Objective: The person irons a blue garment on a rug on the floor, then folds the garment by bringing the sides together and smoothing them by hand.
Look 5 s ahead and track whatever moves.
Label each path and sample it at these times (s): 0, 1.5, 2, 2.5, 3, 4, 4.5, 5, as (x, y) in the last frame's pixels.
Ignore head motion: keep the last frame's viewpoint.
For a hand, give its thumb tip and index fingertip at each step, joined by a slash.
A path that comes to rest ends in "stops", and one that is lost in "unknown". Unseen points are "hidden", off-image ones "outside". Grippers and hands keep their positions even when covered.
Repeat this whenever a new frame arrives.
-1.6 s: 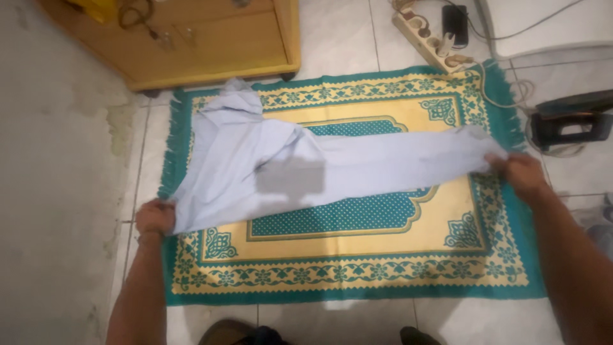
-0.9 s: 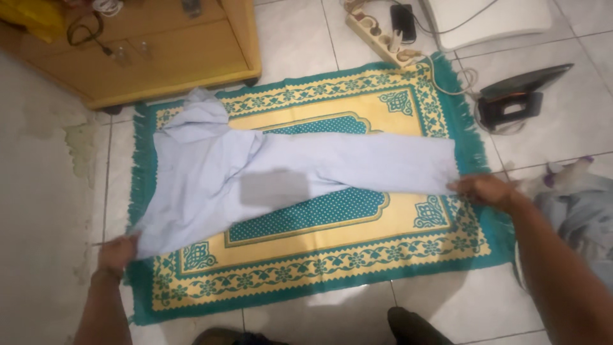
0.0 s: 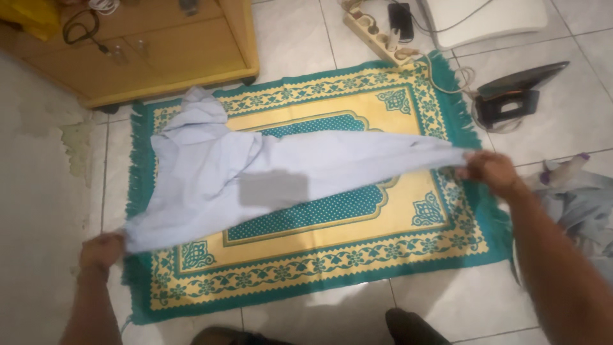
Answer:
light blue trousers: (283, 172) (296, 175) (317, 169) (327, 169) (322, 164) (320, 162) (338, 165) (304, 178)
left hand: (124, 229)/(120, 234) (323, 151)/(317, 155) (456, 157)/(451, 150) (474, 135)/(466, 130) (470, 134)/(461, 137) (476, 135)/(467, 134) (435, 156)/(431, 141) (271, 203)/(250, 186)
right hand: (470, 157)/(464, 160) (480, 193)/(477, 191) (489, 186)/(488, 189) (495, 184)/(497, 180) (488, 188)/(490, 182) (491, 178)/(496, 178) (430, 172)/(435, 146) (379, 165)/(395, 139)

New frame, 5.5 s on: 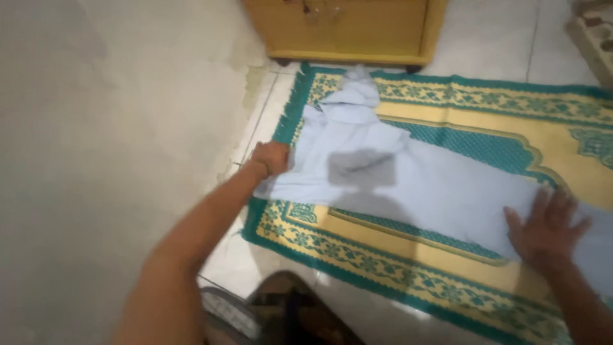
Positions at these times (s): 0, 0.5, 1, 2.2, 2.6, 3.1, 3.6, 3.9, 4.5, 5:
light blue trousers: (421, 187) (413, 177) (406, 183) (429, 186) (438, 183) (460, 188) (472, 190) (461, 185) (469, 187) (449, 185)
left hand: (286, 163)/(285, 161) (267, 151)/(265, 155) (355, 176)/(360, 173) (493, 227)/(503, 192) (554, 238)/(567, 204) outside outside outside outside/(612, 207) (583, 204)/(588, 194)
right hand: (509, 212)/(548, 191) (517, 217)/(564, 198) (466, 222)/(490, 197) outside outside outside outside outside outside outside

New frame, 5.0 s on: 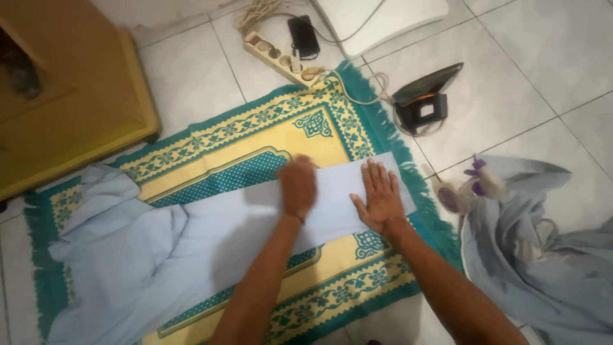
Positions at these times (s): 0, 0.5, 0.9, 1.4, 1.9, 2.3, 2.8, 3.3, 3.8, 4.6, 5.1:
light blue trousers: (225, 230) (234, 230) (227, 237) (227, 241) (226, 235) (217, 239) (205, 252) (202, 256) (220, 243) (231, 233) (232, 238)
left hand: (319, 173)/(317, 164) (251, 216)/(234, 194) (242, 252)/(217, 226) (263, 246)/(256, 225) (156, 242)/(150, 242) (72, 230)/(46, 224) (54, 205)/(54, 204) (170, 286)/(166, 280) (118, 299)/(83, 293) (76, 277)/(68, 282) (24, 292)/(34, 295)
right hand: (354, 196)/(367, 165) (345, 193)/(359, 165) (315, 207)/(320, 175) (277, 229)/(274, 198) (300, 208)/(306, 176) (296, 210)/(301, 178) (289, 213)/(298, 180) (302, 191)/(299, 175) (362, 181)/(369, 158) (363, 180)/(369, 185) (378, 186)/(384, 189)

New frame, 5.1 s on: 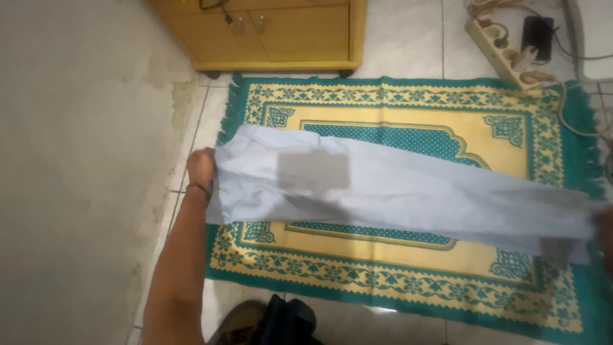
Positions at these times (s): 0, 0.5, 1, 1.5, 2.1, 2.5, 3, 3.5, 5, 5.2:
light blue trousers: (383, 189) (372, 188) (377, 187) (375, 181) (371, 180) (379, 189) (382, 184) (384, 181) (390, 181) (394, 184)
left hand: (209, 145)/(211, 151) (200, 138)/(203, 139) (232, 147)/(224, 159) (228, 145)/(221, 157) (225, 147)/(218, 158) (207, 126)/(208, 126) (241, 164)/(228, 164) (210, 173)/(213, 172) (225, 187)/(229, 179) (231, 191)/(233, 187)
right hand: (568, 218)/(567, 225) (607, 224)/(605, 225) (571, 230)/(583, 236) (571, 233)/(584, 238) (576, 228)/(578, 230) outside (579, 233)/(581, 239) (543, 221)/(548, 232) (546, 210)/(543, 216) (554, 215)/(550, 219)

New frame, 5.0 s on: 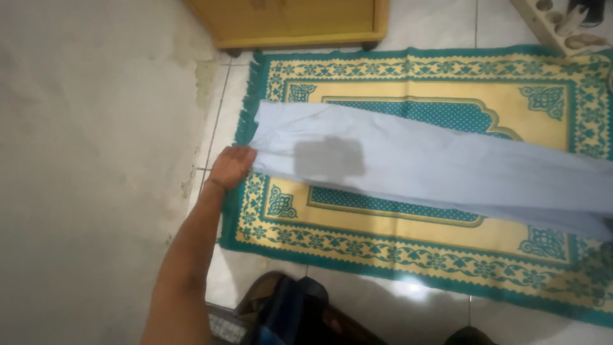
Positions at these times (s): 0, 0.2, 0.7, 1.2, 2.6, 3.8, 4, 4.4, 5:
light blue trousers: (412, 161) (416, 164) (394, 168) (393, 163) (437, 149) (437, 152) (448, 150) (448, 159) (415, 165)
left hand: (247, 164)/(252, 157) (253, 169)/(256, 166) (255, 177)/(256, 169) (258, 175)/(258, 167) outside outside outside outside (370, 129)/(361, 110)
right hand: (584, 194)/(580, 200) (592, 199)/(587, 204) outside outside outside outside outside outside (529, 174)/(566, 148)

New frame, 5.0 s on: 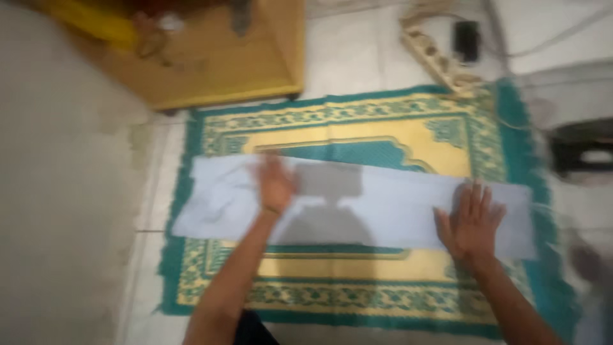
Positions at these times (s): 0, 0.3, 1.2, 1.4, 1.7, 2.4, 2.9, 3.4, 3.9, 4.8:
light blue trousers: (345, 204) (358, 204) (333, 203) (332, 200) (330, 206) (343, 196) (351, 197) stops
spray bottle with purple nozzle: (592, 266) (592, 266) (592, 266) (592, 266) (592, 266) (592, 266) (592, 266) (567, 249) (353, 203) (400, 227)
left hand: (296, 175)/(288, 158) (309, 194)/(303, 169) (323, 208)/(318, 178) (291, 220)/(286, 179) (303, 206)/(300, 178) (363, 181)/(347, 157) (543, 275)/(555, 244) (389, 168)/(390, 148) (214, 174)/(215, 167) (225, 187)/(225, 175)
right hand: (434, 212)/(463, 185) (385, 210)/(404, 181) (328, 204)/(335, 176) (390, 213)/(416, 184) (405, 209)/(434, 181) (526, 230)/(573, 218) (589, 280)/outside (560, 245)/(562, 223) (298, 205)/(301, 193) (336, 227)/(345, 214)

